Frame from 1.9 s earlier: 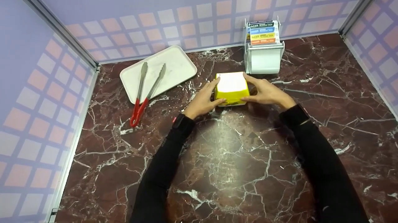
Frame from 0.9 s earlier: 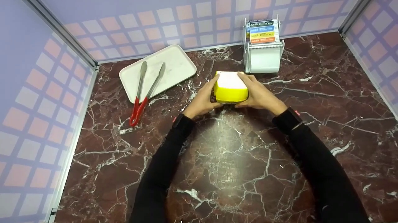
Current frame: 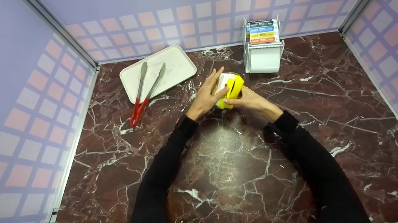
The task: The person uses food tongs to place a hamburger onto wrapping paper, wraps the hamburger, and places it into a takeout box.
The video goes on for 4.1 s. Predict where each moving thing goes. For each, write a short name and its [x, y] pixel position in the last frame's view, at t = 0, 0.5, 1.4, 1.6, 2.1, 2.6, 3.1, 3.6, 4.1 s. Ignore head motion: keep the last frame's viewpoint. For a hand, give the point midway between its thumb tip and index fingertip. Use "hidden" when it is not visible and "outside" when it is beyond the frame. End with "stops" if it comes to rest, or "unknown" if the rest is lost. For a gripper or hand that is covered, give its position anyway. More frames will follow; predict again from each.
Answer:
yellow and white burger takeout box: [228, 90] [224, 101] [217, 102] stops
left hand: [223, 76] [225, 86] [205, 102] [205, 102] [204, 100] [205, 100] [207, 100] stops
right hand: [222, 93] [226, 100] [224, 103] [223, 103] [224, 101] [226, 96] [223, 97] [224, 102] [227, 102]

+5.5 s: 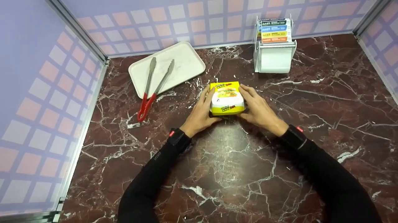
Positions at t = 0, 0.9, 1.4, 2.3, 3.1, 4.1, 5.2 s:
left hand: [215, 101] [215, 93] [215, 89] [218, 87] [218, 88] [217, 85] [216, 85]
right hand: [237, 99] [233, 92] [231, 82] stops

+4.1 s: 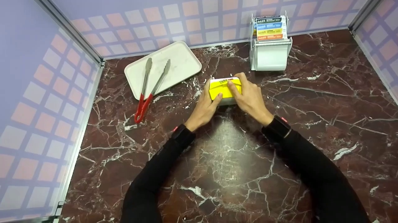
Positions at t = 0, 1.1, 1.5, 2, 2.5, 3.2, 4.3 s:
left hand: [214, 84] [212, 84] [212, 84] [213, 86] [211, 84] [211, 88] [215, 92]
right hand: [229, 79] [229, 81] [228, 82] [230, 81] [234, 83] [238, 81] [237, 87]

